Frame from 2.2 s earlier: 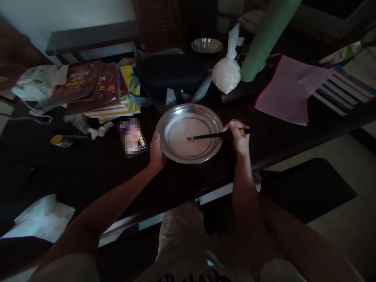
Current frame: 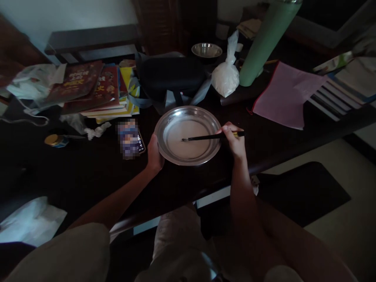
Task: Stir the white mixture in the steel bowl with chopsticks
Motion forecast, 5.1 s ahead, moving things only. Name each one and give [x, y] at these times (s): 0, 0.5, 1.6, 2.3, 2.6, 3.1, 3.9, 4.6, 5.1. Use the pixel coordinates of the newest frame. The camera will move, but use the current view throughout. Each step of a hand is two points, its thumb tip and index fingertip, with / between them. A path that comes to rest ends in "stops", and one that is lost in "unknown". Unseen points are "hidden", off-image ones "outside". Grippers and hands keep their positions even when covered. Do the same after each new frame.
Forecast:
left hand: [153, 130]/[163, 132] [152, 130]/[163, 133] [155, 130]/[164, 129] [156, 130]/[164, 132] [156, 130]/[164, 132] [157, 130]/[164, 131] [154, 130]/[157, 124] stops

